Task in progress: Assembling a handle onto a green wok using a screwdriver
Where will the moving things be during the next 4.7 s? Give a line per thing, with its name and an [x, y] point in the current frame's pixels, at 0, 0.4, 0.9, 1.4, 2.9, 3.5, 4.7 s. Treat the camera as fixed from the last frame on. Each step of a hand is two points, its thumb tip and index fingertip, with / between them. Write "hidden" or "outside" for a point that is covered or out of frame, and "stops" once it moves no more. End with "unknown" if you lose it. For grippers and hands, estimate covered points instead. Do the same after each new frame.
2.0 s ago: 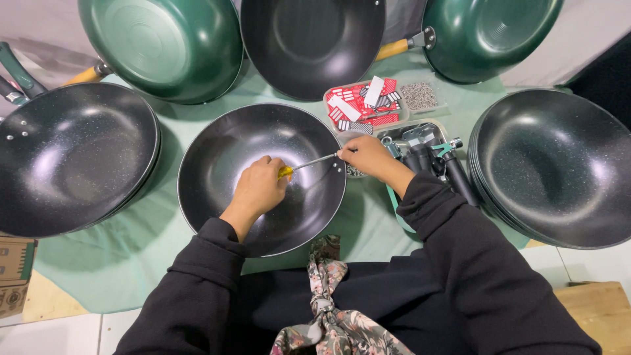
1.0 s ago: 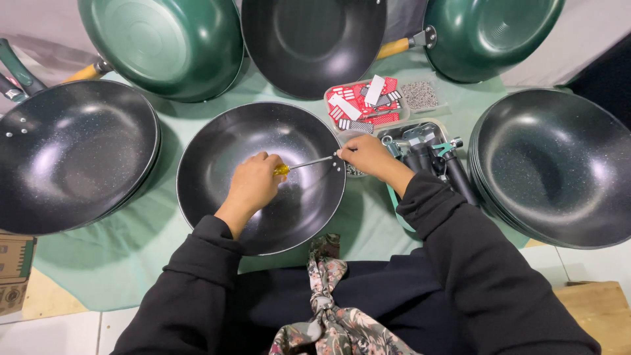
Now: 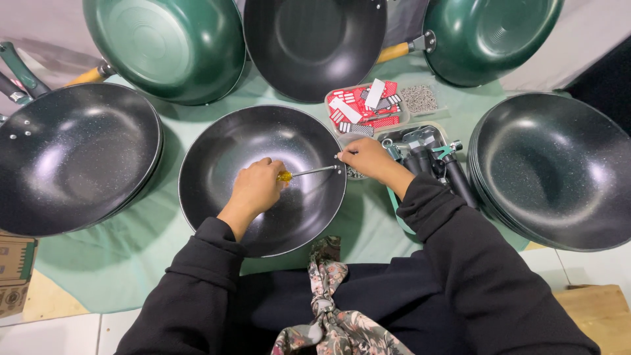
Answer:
yellow-handled screwdriver: [297, 175] [299, 172] [298, 170] [294, 166] stops
left hand: [282, 185]/[280, 173] [284, 183]/[281, 172] [284, 181]/[282, 169] [278, 178]/[278, 167] [281, 176]/[274, 168] [279, 174]/[274, 166] [275, 177]/[268, 163]
right hand: [340, 158]/[342, 159] [341, 155]/[344, 151] [343, 152]/[345, 150] [337, 148]/[341, 139] [337, 148]/[342, 143] stops

